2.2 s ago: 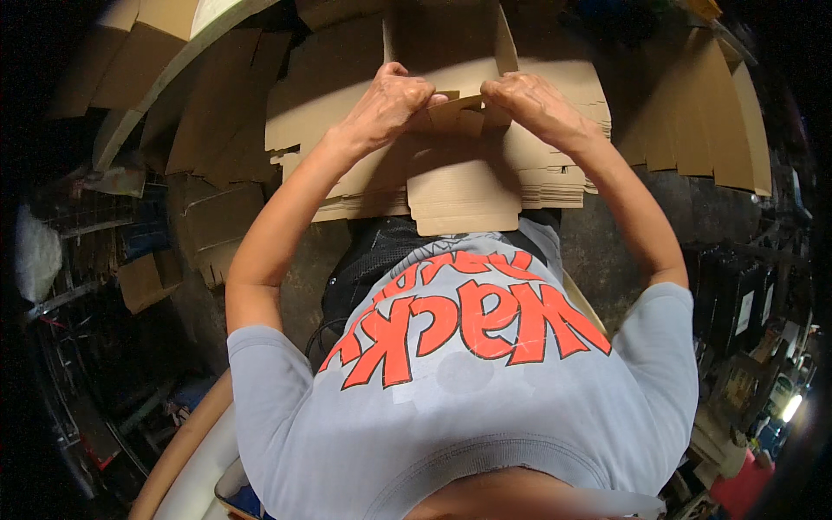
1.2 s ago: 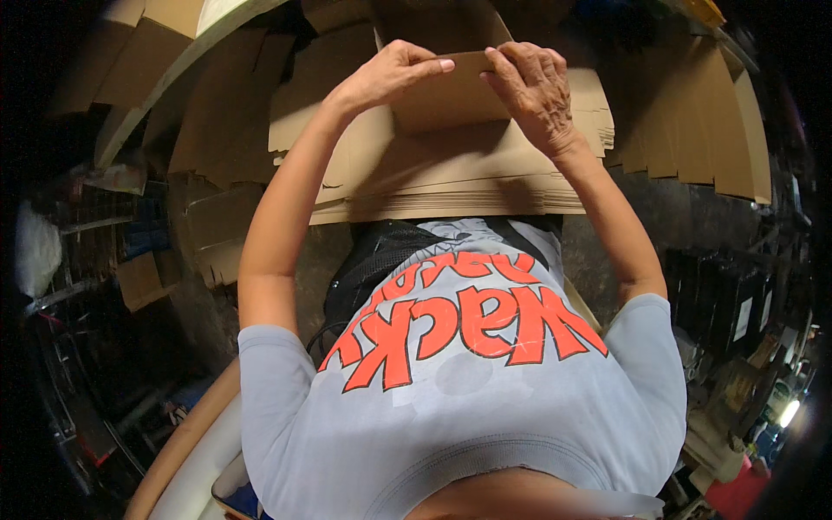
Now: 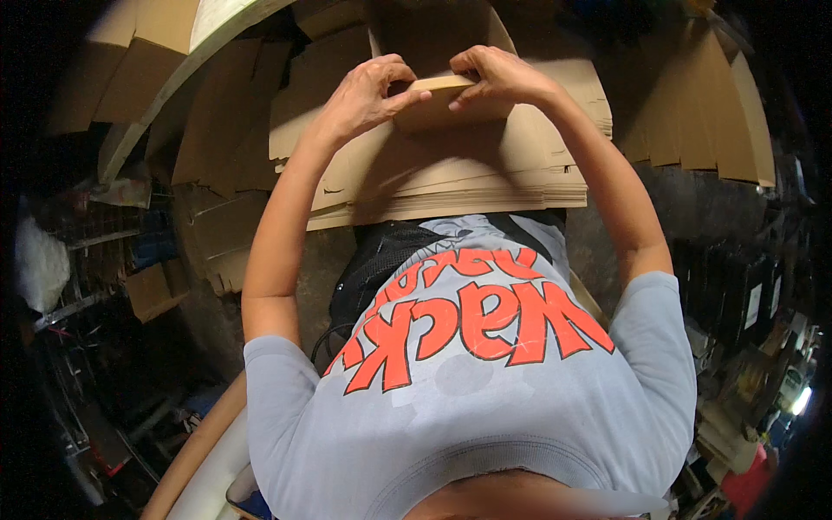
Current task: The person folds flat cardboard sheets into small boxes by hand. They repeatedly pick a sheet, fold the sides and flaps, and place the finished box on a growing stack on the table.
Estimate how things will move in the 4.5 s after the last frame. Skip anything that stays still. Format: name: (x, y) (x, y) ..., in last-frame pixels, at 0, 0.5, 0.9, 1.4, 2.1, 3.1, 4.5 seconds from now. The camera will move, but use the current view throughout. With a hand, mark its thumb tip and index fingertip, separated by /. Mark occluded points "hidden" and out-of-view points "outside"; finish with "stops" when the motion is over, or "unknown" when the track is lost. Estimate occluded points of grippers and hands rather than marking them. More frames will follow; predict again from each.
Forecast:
brown cardboard box: (442, 58) (441, 56) (442, 53) (442, 52) (445, 54) (420, 30) hidden
left hand: (430, 98)/(408, 84) (429, 94)/(402, 94) (428, 96)/(400, 95) (472, 88)/(462, 84) (482, 90)/(462, 67) outside/(368, 418) outside
right hand: (453, 108)/(472, 85) (451, 109)/(458, 84) (460, 111)/(467, 85) (515, 96)/(509, 78) (504, 99)/(504, 84) (633, 146)/(626, 107) unknown

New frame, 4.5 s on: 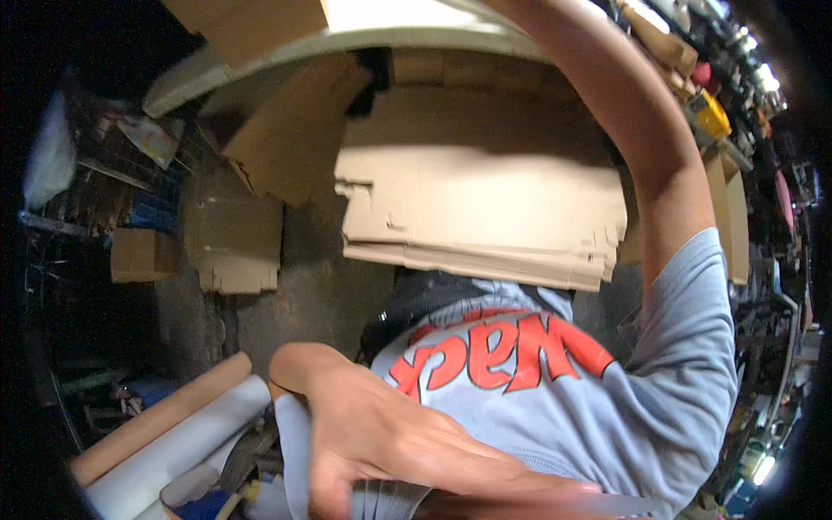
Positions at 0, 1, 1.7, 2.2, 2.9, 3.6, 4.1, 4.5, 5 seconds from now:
brown cardboard box folded from a sheet: (478, 182) (506, 197) (504, 194) (492, 187) (517, 173) (513, 145) (514, 156) (511, 159) (517, 153)
left hand: outside/(547, 510) (457, 255)/(458, 209) (489, 237)/(509, 196) (501, 259)/(514, 212) (478, 188)/(493, 169) (411, 167)/(418, 153) (492, 172)/(487, 167) (496, 183)/(492, 172) (515, 178)/(500, 174)

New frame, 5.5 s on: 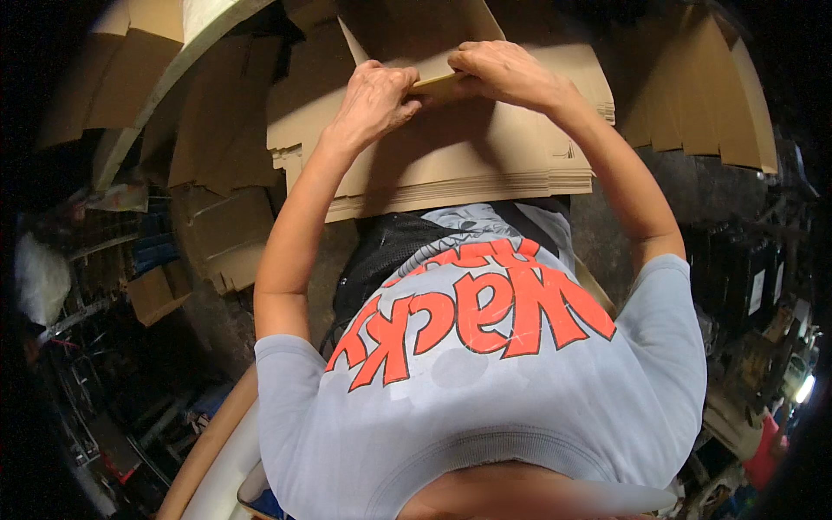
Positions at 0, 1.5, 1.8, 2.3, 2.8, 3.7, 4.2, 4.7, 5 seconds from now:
brown cardboard box folded from a sheet: (426, 52) (427, 47) (426, 48) (425, 44) (423, 41) (426, 49) (432, 51) (414, 59) (416, 92)
left hand: (417, 103)/(410, 85) (432, 85)/(405, 82) (432, 84)/(407, 83) (434, 81)/(400, 86) (460, 70)/(449, 65) (445, 76)/(418, 65) (407, 115)/(391, 99) (416, 117)/(407, 99) (342, 59)/(330, 38)
right hand: (460, 89)/(464, 69) (448, 98)/(450, 67) (446, 96)/(448, 65) (467, 95)/(469, 76) (504, 75)/(497, 61) (498, 86)/(495, 73) (460, 98)/(435, 94) (562, 51)/outside (494, 85)/(472, 52)

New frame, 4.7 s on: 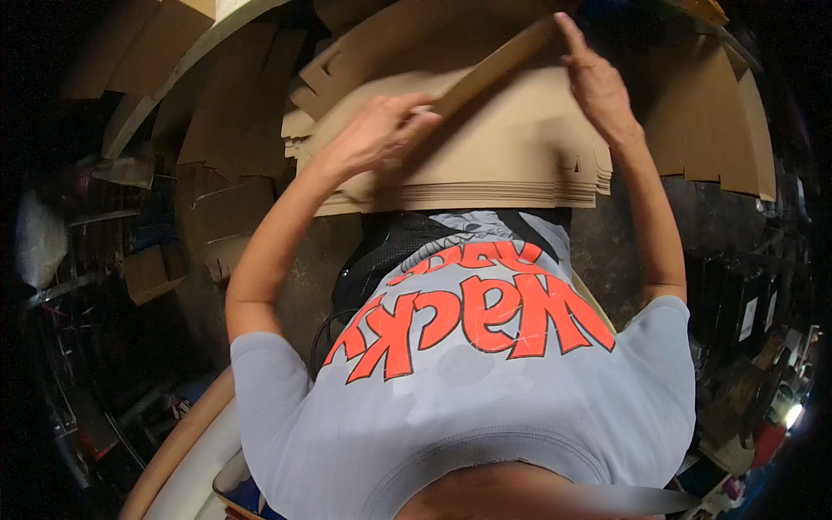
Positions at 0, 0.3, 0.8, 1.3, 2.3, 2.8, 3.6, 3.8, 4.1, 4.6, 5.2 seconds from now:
brown cardboard box folded from a sheet: (435, 65) (434, 97) (469, 93) (460, 88) (458, 79) (459, 68) (456, 53) (451, 54) (449, 63) (458, 65) (458, 67)
left hand: (432, 120)/(425, 103) (367, 58)/(357, 37) (385, 103)/(408, 71) (412, 101)/(392, 93) (423, 88)/(409, 85) (453, 89)/(435, 79) (466, 64)/(450, 73) (465, 54)/(452, 47) (438, 115)/(427, 97) (445, 115)/(430, 92) (441, 116)/(415, 112)
right hand: (575, 71)/(556, 17) (508, 98)/(490, 65) (544, 57)/(518, 30) (550, 98)/(538, 88) (521, 74)/(521, 68) (499, 85)/(486, 64) (499, 73)/(502, 49) (489, 76)/(490, 60) (477, 108)/(488, 91) (463, 119)/(480, 94) (462, 126)/(485, 109)

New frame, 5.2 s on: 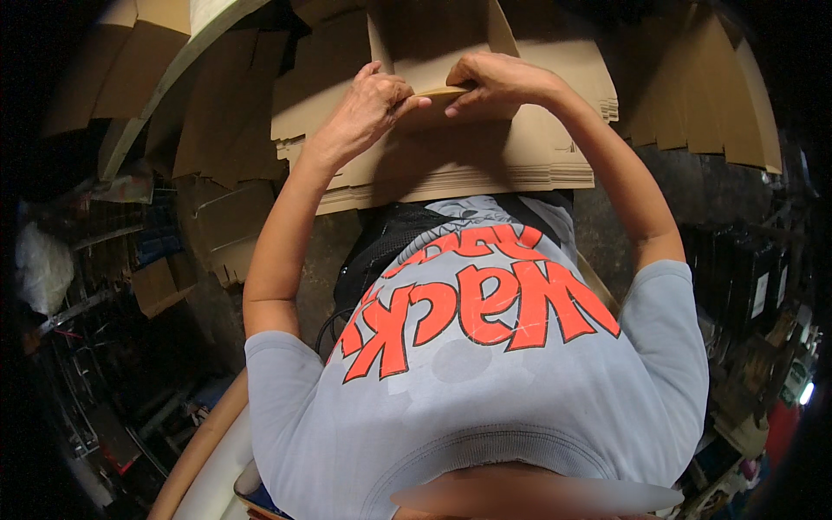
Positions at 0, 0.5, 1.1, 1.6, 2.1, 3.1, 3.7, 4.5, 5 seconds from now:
brown cardboard box folded from a sheet: (442, 55) (459, 72) (470, 64) (476, 68) (464, 75) (342, 77) hidden hidden hidden
left hand: (429, 105)/(403, 104) (453, 93)/(406, 98) (501, 82)/(493, 60) (497, 79)/(493, 60) (486, 89)/(458, 69) (379, 150)/(336, 142) unknown
right hand: (452, 114)/(474, 95) (525, 86)/(508, 74) (526, 89)/(521, 74) (521, 100)/(525, 79) (508, 104)/(515, 86) (488, 88)/(483, 54) (492, 107)/(492, 82) (496, 116)/(495, 89) (498, 119)/(497, 90)

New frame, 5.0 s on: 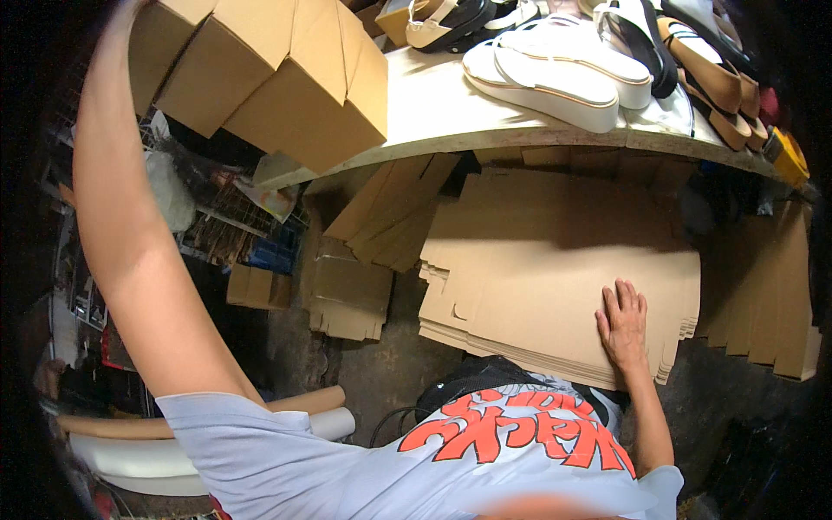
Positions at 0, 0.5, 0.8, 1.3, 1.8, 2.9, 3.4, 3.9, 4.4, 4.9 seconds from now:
flat die-cut cardboard sheet: (559, 266) (559, 266) (559, 266) (568, 292) (566, 280) (575, 239) (564, 273) (613, 265) (584, 281) (594, 262)
right hand: (601, 314)/(609, 288) (579, 350)/(593, 301) (577, 356)/(594, 308) (589, 350)/(600, 329) (592, 265)/(609, 252) (635, 172)/(645, 167) (608, 291)/(619, 272) (672, 184)/(679, 191) (693, 262)/(674, 240) (698, 272)/(684, 248)

